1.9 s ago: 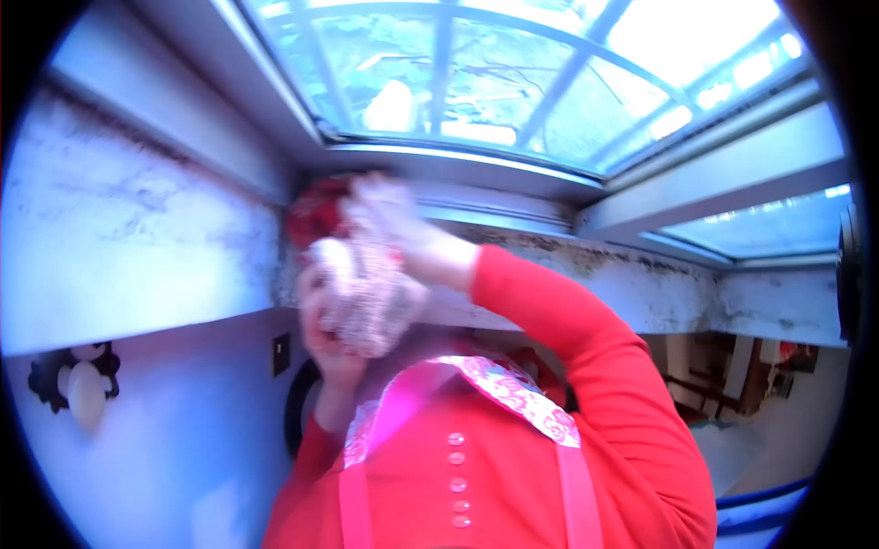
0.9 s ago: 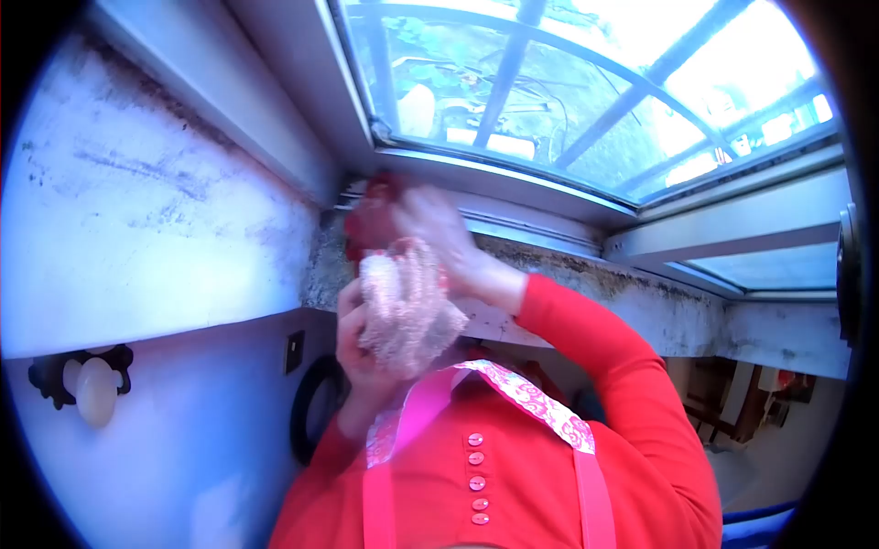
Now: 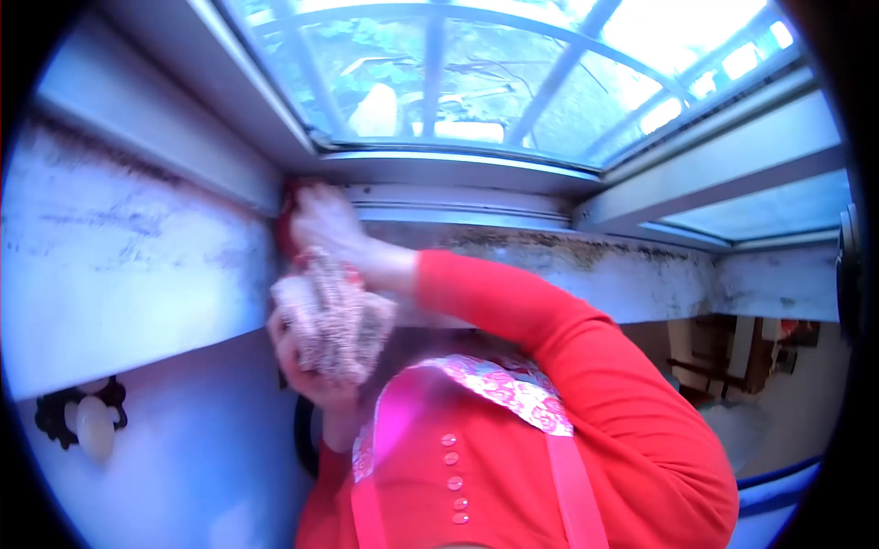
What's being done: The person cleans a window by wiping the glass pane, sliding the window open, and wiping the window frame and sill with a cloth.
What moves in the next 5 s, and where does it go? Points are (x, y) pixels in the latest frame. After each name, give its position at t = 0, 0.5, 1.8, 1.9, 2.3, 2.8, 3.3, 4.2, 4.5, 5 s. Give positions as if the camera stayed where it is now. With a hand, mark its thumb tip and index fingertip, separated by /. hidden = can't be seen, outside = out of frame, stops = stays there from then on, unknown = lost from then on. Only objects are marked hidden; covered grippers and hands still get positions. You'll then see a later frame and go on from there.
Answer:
red and white patterned cloth: (328, 302) (397, 264) (437, 334) (437, 338) (444, 269) (437, 276) (550, 270) (524, 309) (483, 283) (436, 271)
left hand: (348, 340)/(294, 325) (378, 310)/(341, 271) (303, 283)/(272, 205) (328, 285)/(294, 186) (496, 354)/(524, 312) (385, 335)/(381, 323) (439, 307)/(390, 241) (401, 301)/(406, 251) (428, 297)/(445, 255) (413, 290)/(415, 245)
right hand: (301, 234)/(307, 229) (460, 235)/(459, 226) (574, 234)/(569, 223) (542, 251)/(532, 236) (555, 246)/(546, 222) (474, 239)/(491, 223) (712, 248)/(678, 213) (548, 344)/(552, 332) (534, 270)/(558, 231) (443, 250)/(468, 207)

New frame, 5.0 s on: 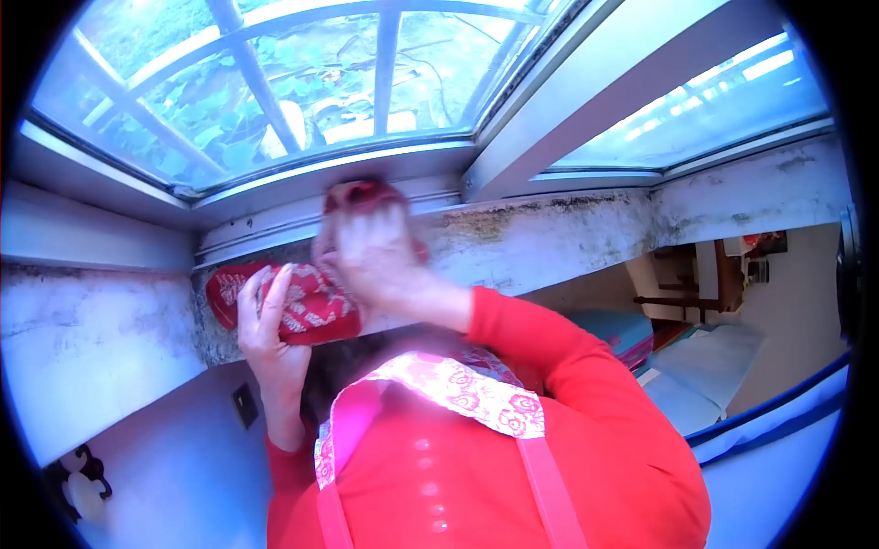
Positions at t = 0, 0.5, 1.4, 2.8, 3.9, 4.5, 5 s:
red and white patterned cloth: (323, 285) (352, 271) (333, 271) (352, 250) (310, 264) (353, 261) (289, 278)
left hand: (305, 310)/(286, 268) (327, 298)/(318, 258) (308, 305)/(287, 264) (315, 292)/(308, 253) (271, 303)/(255, 259) (326, 315)/(324, 272) (274, 320)/(255, 282)
right hand: (331, 261)/(344, 211) (430, 221)/(427, 186) (421, 239)/(403, 208) (434, 227)/(438, 210) (376, 252)/(377, 239) (446, 237)/(446, 227) (332, 244)/(331, 235)

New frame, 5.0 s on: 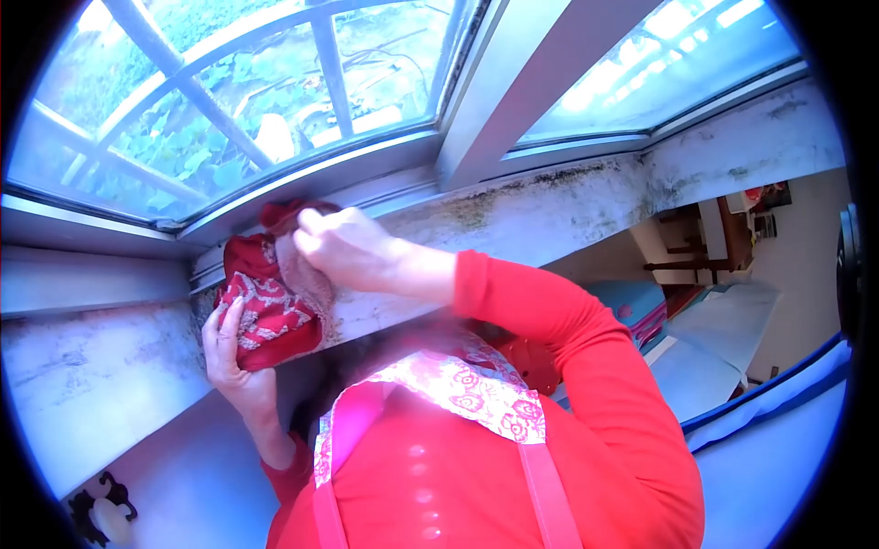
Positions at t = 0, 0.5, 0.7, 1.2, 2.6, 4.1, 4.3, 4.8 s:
red and white patterned cloth: (275, 291) (321, 256) (307, 264) (234, 317) (222, 333) (229, 336) stops
left hand: (266, 333)/(241, 300) (347, 312)/(346, 276) (333, 325)/(321, 286) (243, 347)/(212, 320) (250, 369)/(218, 344) (247, 372)/(217, 350) (246, 367)/(218, 340) (249, 362)/(216, 338)
right hand: (313, 252)/(311, 244) (379, 251)/(379, 197) (346, 270)/(347, 220) (236, 296)/(247, 272) (229, 289)/(217, 279) (215, 304)/(182, 285) (221, 295)/(198, 278) (222, 296)/(190, 279)

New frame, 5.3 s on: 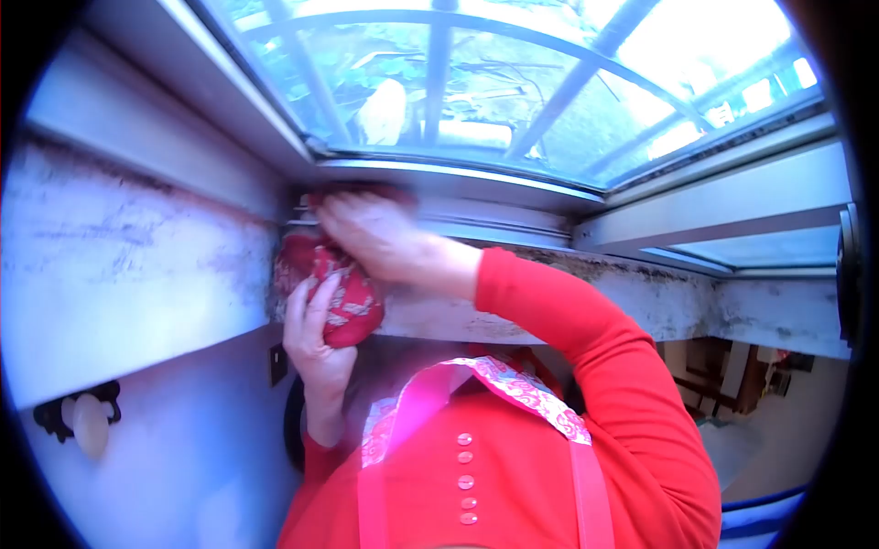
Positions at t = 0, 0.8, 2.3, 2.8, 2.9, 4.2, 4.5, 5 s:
red and white patterned cloth: (334, 274) (399, 268) (330, 276) (320, 291) (324, 290) (384, 267) (415, 275) (402, 263)
left hand: (348, 314)/(333, 277) (391, 324)/(397, 288) (358, 329)/(350, 292) (324, 322)/(306, 287) (327, 321)/(311, 285) (391, 327)/(403, 294) (367, 310)/(356, 275) (271, 257)/(299, 187)
right hand: (345, 242)/(323, 211) (454, 241)/(452, 213) (352, 237)/(352, 229) (298, 229)/(294, 217) (295, 226)/(292, 217) (431, 251)/(425, 228) (490, 225)/(494, 200) (539, 219)/(489, 205)

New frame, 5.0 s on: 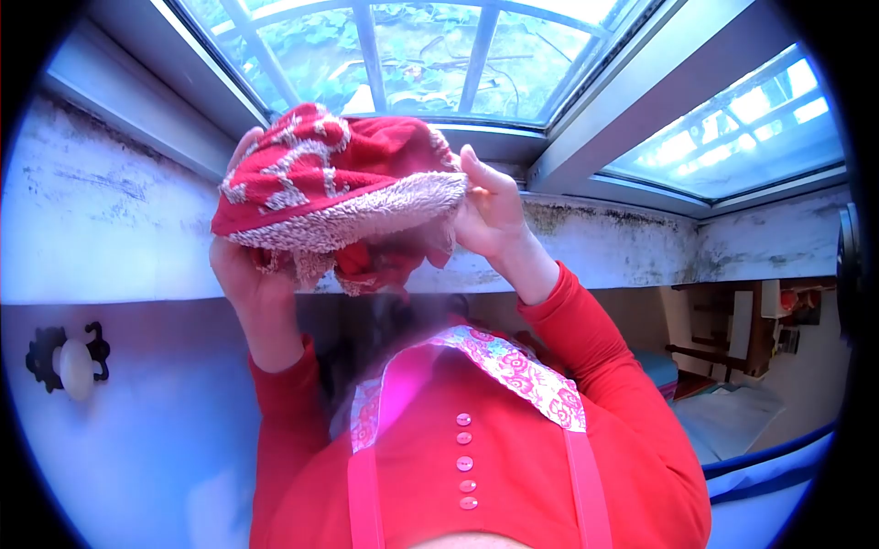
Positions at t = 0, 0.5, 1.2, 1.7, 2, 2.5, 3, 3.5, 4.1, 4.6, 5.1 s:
red and white patterned cloth: (341, 192) (498, 176) (301, 165) (425, 166) (292, 165) (478, 161) (366, 156) (335, 167) (353, 237) (351, 261) (354, 259)
left hand: (230, 186)/(256, 140) (467, 264)/(442, 188) (309, 295)/(308, 284) (330, 277)/(328, 267) (290, 283)/(288, 271) (345, 251)/(349, 236) (297, 261)/(298, 246) (301, 266)/(308, 245) (301, 288)/(341, 225) (361, 310)/(334, 233) (356, 298)/(329, 233)
right hand: (467, 147)/(419, 142) (502, 208)/(531, 153) (278, 209)/(272, 197) (436, 200)/(412, 177) (268, 207)/(263, 199) (486, 197)/(483, 190) (356, 192)/(357, 183) (351, 158)/(351, 121) (388, 226)/(376, 189) (415, 214)/(397, 178) (423, 232)/(416, 214)

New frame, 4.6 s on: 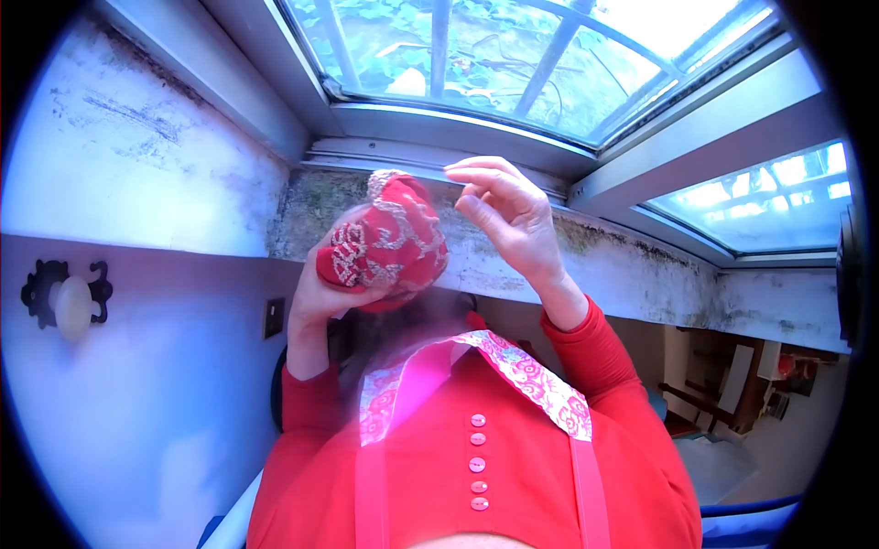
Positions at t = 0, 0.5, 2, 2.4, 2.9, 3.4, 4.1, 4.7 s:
red and white patterned cloth: (385, 244) (387, 242) (418, 237) (404, 235) (383, 237) (393, 257) (455, 219) (475, 212)
left hand: (387, 296)/(371, 212) (382, 283)/(365, 210) (325, 207)/(344, 201) (316, 221)/(327, 205) (297, 255)/(296, 230) (326, 298)/(302, 259) (439, 253)/(422, 217) (486, 238)/(470, 202)
right hand: (461, 210)/(450, 170) (462, 228)/(459, 209) (539, 212)/(509, 208) (511, 244)/(520, 242) (475, 275)/(463, 249) (522, 260)/(528, 249) (500, 206)/(514, 169) (517, 212)/(516, 170)

